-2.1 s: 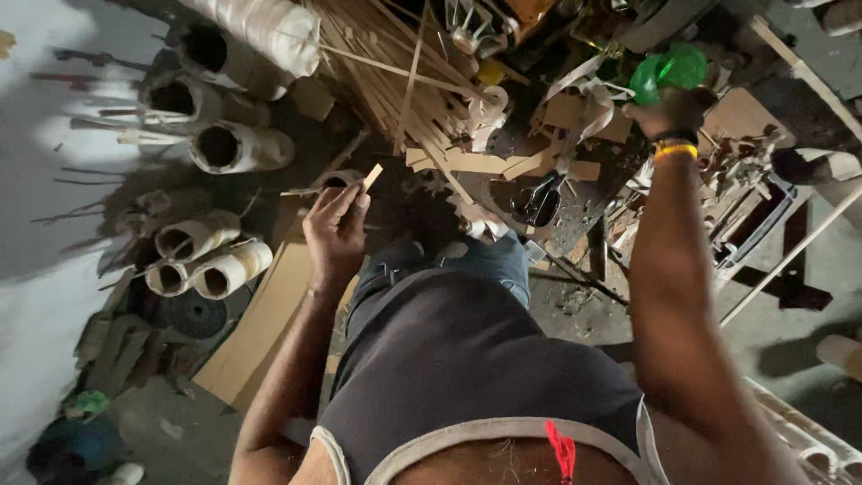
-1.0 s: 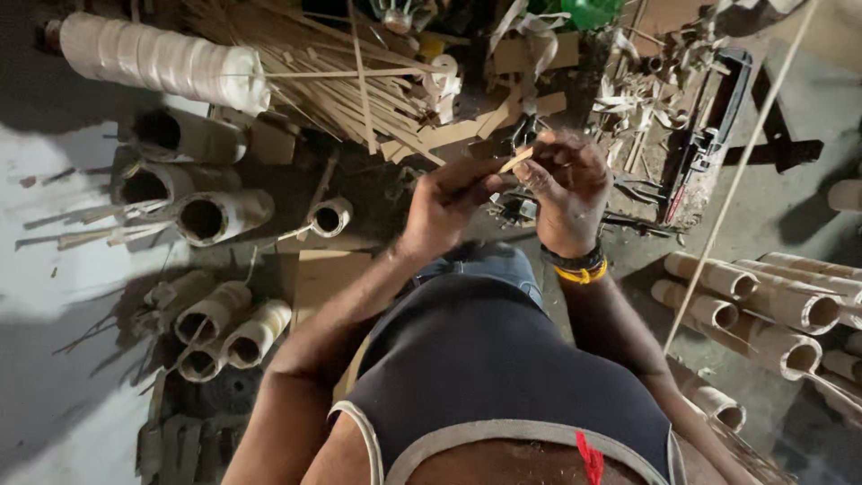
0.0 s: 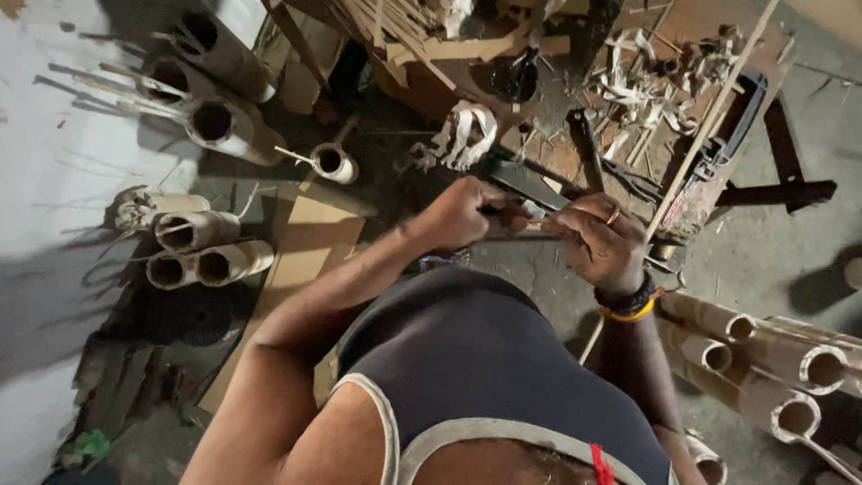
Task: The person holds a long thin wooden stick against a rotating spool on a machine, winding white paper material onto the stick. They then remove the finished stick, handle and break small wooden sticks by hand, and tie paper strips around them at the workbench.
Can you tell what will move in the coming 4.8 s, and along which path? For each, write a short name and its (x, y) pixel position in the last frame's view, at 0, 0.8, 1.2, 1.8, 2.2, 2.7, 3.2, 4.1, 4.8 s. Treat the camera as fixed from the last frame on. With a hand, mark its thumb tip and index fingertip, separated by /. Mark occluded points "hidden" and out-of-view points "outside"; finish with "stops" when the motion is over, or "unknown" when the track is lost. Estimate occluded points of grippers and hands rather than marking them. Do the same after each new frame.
thin flat wooden stick: (519, 222) (495, 229) (479, 217) (483, 215) (529, 218) (571, 312) (576, 293) (501, 180) (556, 145)
long white paper strip: (465, 135) (465, 135) (465, 135) (465, 135) (465, 135) (469, 129) (466, 130) (469, 171) (490, 160)
left hand: (512, 224)/(525, 217) (490, 227)/(503, 211) (477, 225)/(484, 228) (483, 223)/(481, 230) (496, 202)/(503, 206) (478, 128)/(465, 132) (460, 128)/(454, 126) (414, 220)/(420, 207) (352, 253)/(358, 245)
right hand: (567, 219)/(564, 218) (579, 208)/(587, 192) (543, 213)/(552, 195) (569, 226)/(559, 218) (588, 214)/(592, 207) (626, 304)/(622, 303) (612, 284)/(606, 286) (547, 130)/(543, 127) (610, 106)/(607, 94)

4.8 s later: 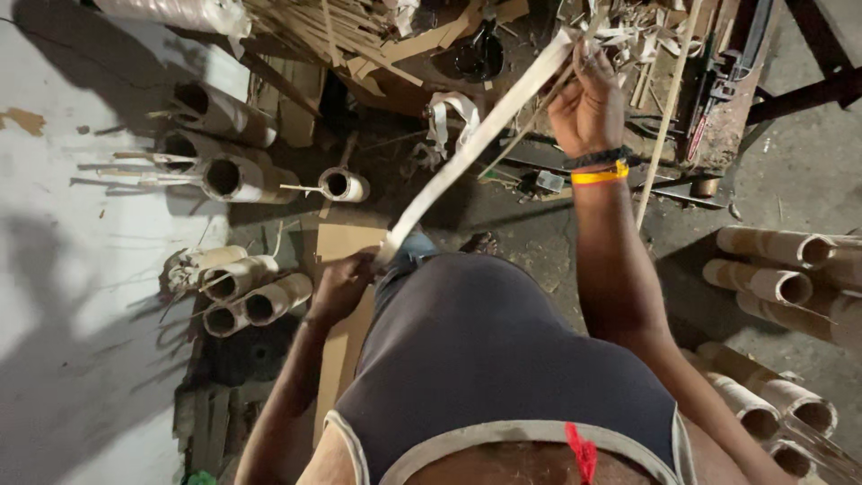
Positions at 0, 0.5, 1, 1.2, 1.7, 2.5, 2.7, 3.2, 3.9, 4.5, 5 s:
thin flat wooden stick: (539, 112) (519, 170) (539, 181) (534, 190) (532, 177) (532, 208) (516, 178) (512, 201) (524, 203) (488, 180) (491, 167)
long white paper strip: (474, 145) (492, 157) (478, 142) (481, 145) (501, 135) (489, 152) (486, 148) (491, 163) (471, 127) (501, 104) (520, 150)
left hand: (371, 268)/(375, 259) (470, 181)/(451, 136) (462, 152)/(467, 141) (461, 153)/(471, 142) (495, 146)/(487, 133) (483, 157)/(483, 150) (483, 148)/(482, 146) (485, 169)/(492, 164) (491, 118)/(478, 100) (508, 103)/(503, 94) (530, 119)/(507, 91)
right hand: (584, 55)/(577, 44) (534, 123)/(533, 113) (553, 128)/(536, 128) (560, 123)/(531, 125) (539, 141)/(511, 140) (516, 166)/(506, 138) (515, 161)/(504, 155) (527, 160)/(495, 177) (520, 133)/(510, 139) (512, 126)/(511, 105) (547, 122)/(548, 102)

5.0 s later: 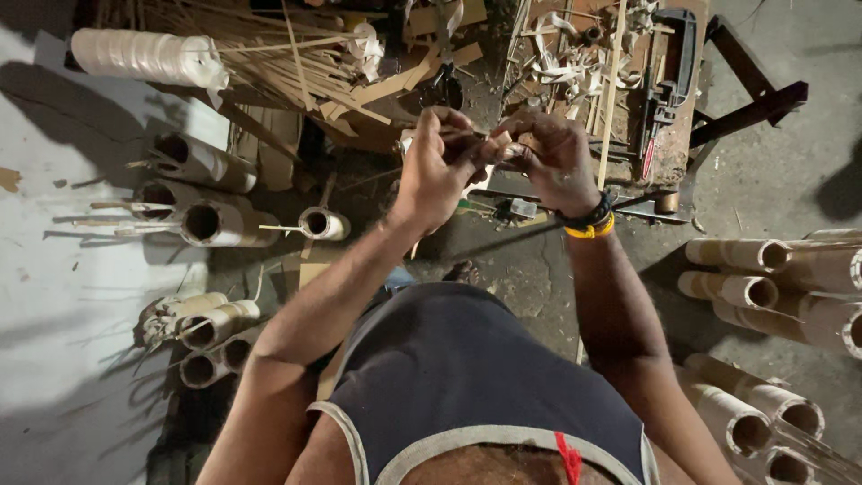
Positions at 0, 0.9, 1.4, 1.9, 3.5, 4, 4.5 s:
thin flat wooden stick: (458, 191) (494, 154) (505, 138) (430, 138) (583, 144) (592, 165) (596, 137)
long white paper strip: (482, 172) (492, 187) (501, 185) (503, 146) outside (326, 56) (435, 69)
left hand: (490, 146)/(467, 123) (495, 164)/(500, 161) (504, 152)/(508, 142) (529, 84)/(525, 81) (605, 38)/(599, 47) (624, 38)/(625, 48) (619, 39)/(622, 46)
right hand: (505, 147)/(503, 129) (514, 150)/(507, 146) (521, 148)/(514, 144) (543, 102)/(534, 108) outside unknown

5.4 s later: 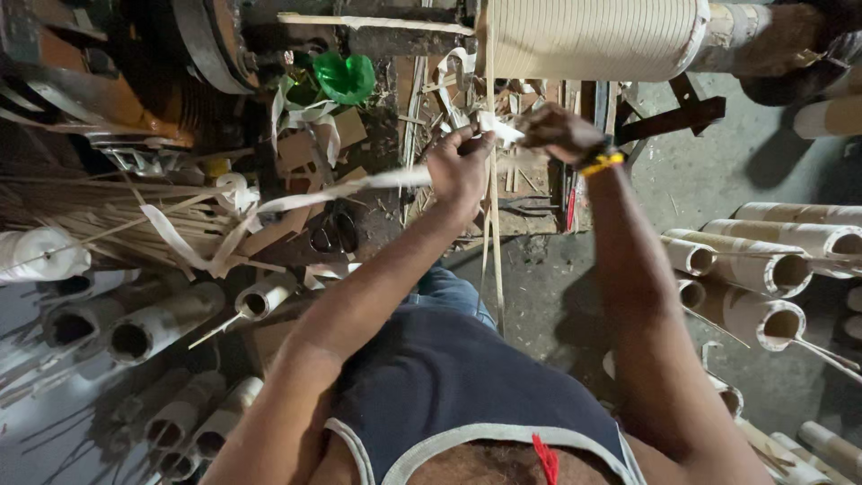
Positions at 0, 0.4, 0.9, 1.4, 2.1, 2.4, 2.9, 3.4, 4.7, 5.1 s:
thin flat wooden stick: (486, 222) (489, 223) (481, 214) (486, 223) (486, 229) (483, 219) (484, 174) (485, 172) (439, 191) (446, 178)
long white paper strip: (343, 190) (637, 173) (573, 131) (563, 135) (565, 131) (574, 129) (580, 131) (582, 131) (490, 85) (490, 80)
left hand: (489, 140)/(477, 135) (493, 138)/(487, 131) (485, 144)/(484, 132) (492, 164)/(493, 166) (491, 167)/(492, 167) (488, 161)/(487, 155) (484, 104)/(492, 99) (480, 98)/(486, 93) (439, 103)/(444, 87) (441, 101)/(445, 85)
right hand: (516, 137)/(517, 133) (739, 183)/(759, 164) (492, 110)/(496, 114) (503, 114)/(497, 110) (510, 115)/(508, 122) (505, 106)/(500, 113) (493, 47)/(492, 53) (489, 34)/(499, 49) (484, 66)/(497, 66) (494, 64)/(518, 56)

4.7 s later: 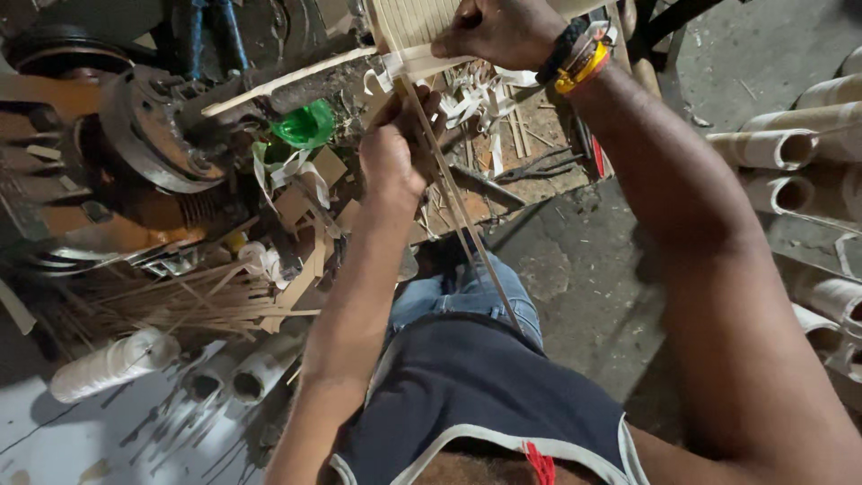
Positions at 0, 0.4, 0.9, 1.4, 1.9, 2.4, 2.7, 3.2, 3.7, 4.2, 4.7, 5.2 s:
thin flat wooden stick: (442, 189) (443, 175) (466, 166) (473, 151) (478, 141) (491, 153) (477, 149) (482, 150) (482, 151) (477, 163) (477, 154) (505, 130)
long white paper strip: (451, 65) (446, 62) (435, 105) (408, 202) (395, 235) (410, 208) (457, 196) (446, 187) (474, 193) (499, 127) (509, 90) (383, 321)
left hand: (410, 103)/(411, 83) (408, 102)/(409, 83) (405, 57)/(438, 61) (436, 45)/(423, 75) (439, 41)/(436, 60) (443, 2)/(443, 43) (453, 28)/(452, 47) (440, 49)/(439, 78) (472, 149)/(501, 123) (457, 93)/(473, 99) (440, 49)/(445, 55) outside/(464, 27)
right hand: (436, 50)/(452, 42) (443, 45)/(467, 23) (442, 138)/(456, 145) (389, 288)/(377, 281) (327, 394)/(315, 401) (410, 86)/(412, 64) (446, 71)/(438, 84) (450, 67)/(445, 79) (489, 107)/(515, 128) (483, 78)/(500, 82) (518, 96)/(551, 103) (364, 433)/(372, 426)

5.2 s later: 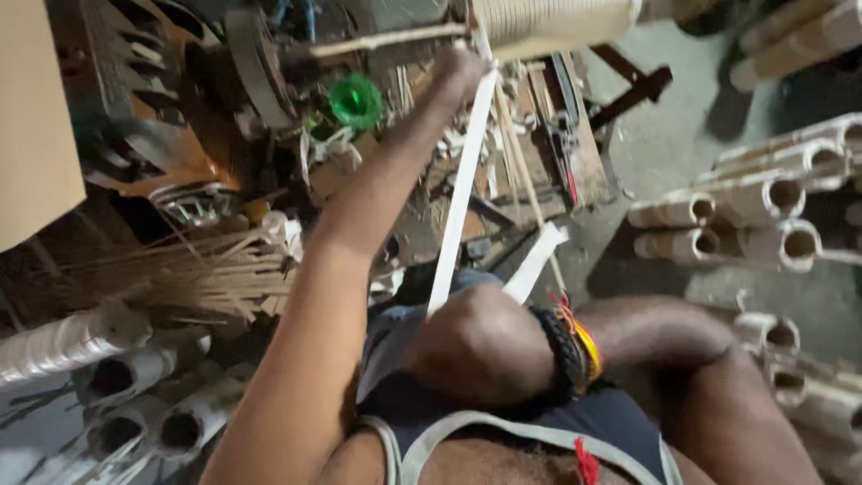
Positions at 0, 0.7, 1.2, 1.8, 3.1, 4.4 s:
thin flat wooden stick: (506, 155) (512, 160) (497, 183) (497, 170) (489, 167) (506, 170)
long white paper strip: (451, 242) (427, 218) (434, 235) (519, 140) (451, 230) (500, 220)
left hand: (495, 46)/(483, 70) (496, 76)/(489, 80) (458, 143)/(459, 146) (540, 140)/(555, 143) (475, 118)/(468, 115) (486, 138)/(484, 147)
right hand: (421, 363)/(429, 356) (502, 105)/(506, 102) (482, 133)/(478, 142) (498, 112)/(496, 112) (423, 382)/(420, 369) (519, 142)/(519, 136)

